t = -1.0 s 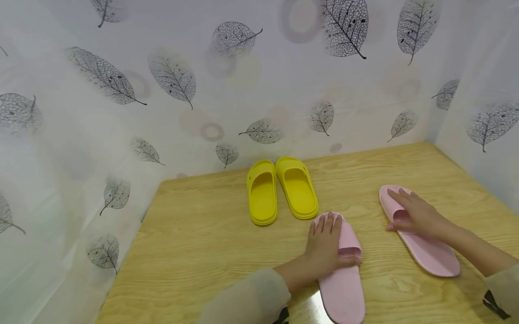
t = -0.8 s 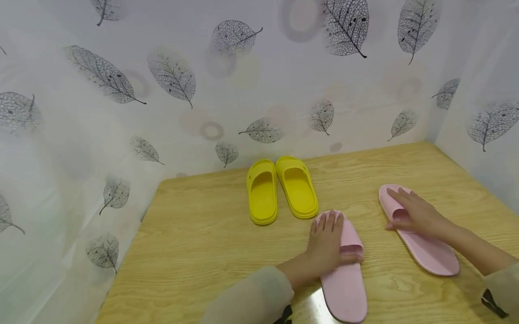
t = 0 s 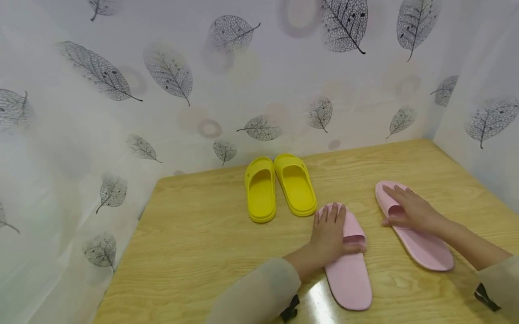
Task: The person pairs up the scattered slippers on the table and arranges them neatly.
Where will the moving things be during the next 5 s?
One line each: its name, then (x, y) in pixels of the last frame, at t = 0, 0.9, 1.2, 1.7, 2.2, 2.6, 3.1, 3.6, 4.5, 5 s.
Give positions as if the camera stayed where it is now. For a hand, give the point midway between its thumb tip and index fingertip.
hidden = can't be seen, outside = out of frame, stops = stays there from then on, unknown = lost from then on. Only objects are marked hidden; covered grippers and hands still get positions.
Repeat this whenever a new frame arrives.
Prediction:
pink slipper: hidden (349, 246) (350, 242) (350, 237) (350, 234) (351, 231) (351, 228) stops
pink slipper: (413, 227) (410, 225) (408, 225) (405, 224) (403, 223) (401, 223) (398, 222) stops
right hand: (384, 204) (381, 203) (380, 203) (377, 203) (376, 203) (373, 203) (370, 202) (367, 202) (378, 208) (389, 225)

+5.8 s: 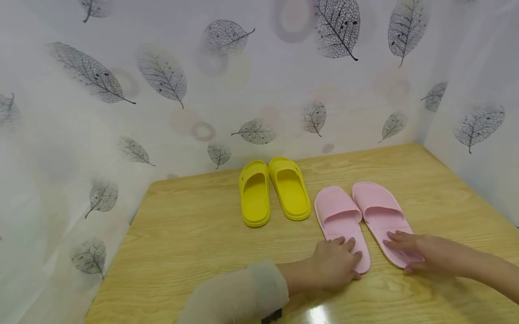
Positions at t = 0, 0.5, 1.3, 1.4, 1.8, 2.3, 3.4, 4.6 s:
pink slipper: (343, 229) (343, 226) (342, 220) (341, 219) (339, 214) (338, 209) (335, 201) (331, 190)
pink slipper: (387, 224) (386, 224) (381, 216) (380, 216) (378, 211) (376, 206) (371, 198) (366, 189)
left hand: (362, 268) (362, 265) (361, 255) (360, 254) (357, 248) (355, 241) (351, 230) (347, 215)
right hand: (392, 258) (391, 257) (389, 249) (388, 248) (385, 242) (382, 236) (378, 225) (373, 213)

